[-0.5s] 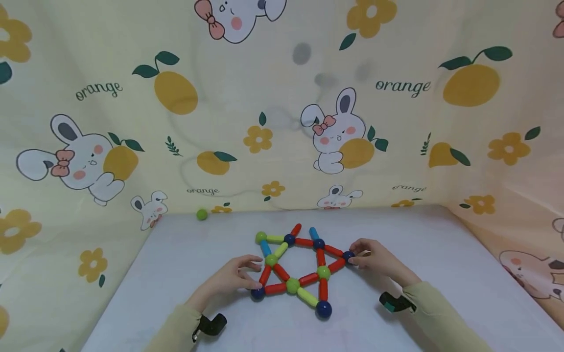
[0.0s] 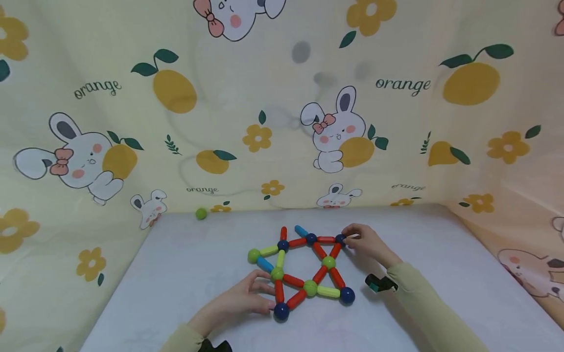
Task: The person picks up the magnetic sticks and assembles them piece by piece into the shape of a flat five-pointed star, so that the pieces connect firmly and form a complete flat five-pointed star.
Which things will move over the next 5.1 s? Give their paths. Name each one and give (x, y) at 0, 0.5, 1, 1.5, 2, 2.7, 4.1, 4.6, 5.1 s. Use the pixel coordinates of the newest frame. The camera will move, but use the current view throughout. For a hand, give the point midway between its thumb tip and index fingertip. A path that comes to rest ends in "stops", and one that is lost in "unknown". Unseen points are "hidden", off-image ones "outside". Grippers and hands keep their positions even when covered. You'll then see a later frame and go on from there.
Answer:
magnetic stick and ball star assembly: (302, 267) (308, 275) (311, 279) (307, 283) stops
green magnetic ball: (201, 213) (201, 213) (201, 213) (201, 213) (201, 213) (201, 213) (248, 241) (256, 254) (257, 254)
left hand: (278, 289) (293, 305) (303, 314) (271, 266) (194, 204) (193, 202) (259, 240) (265, 250) (265, 248)
right hand: (347, 238) (338, 232) (333, 230) (334, 229) (327, 229) (324, 231) (323, 232) (323, 231) (319, 220)

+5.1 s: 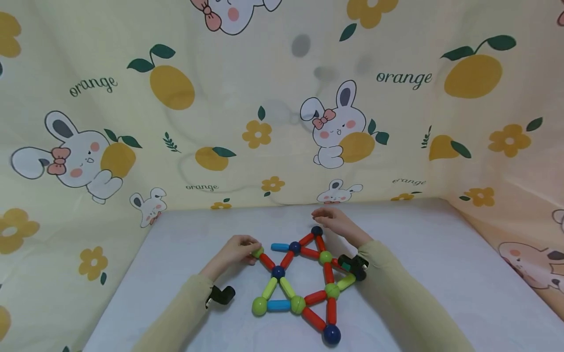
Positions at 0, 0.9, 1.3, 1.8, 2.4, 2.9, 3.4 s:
right hand: (319, 216) (282, 238) (280, 241) (281, 245) (291, 231) (347, 249) (361, 264)

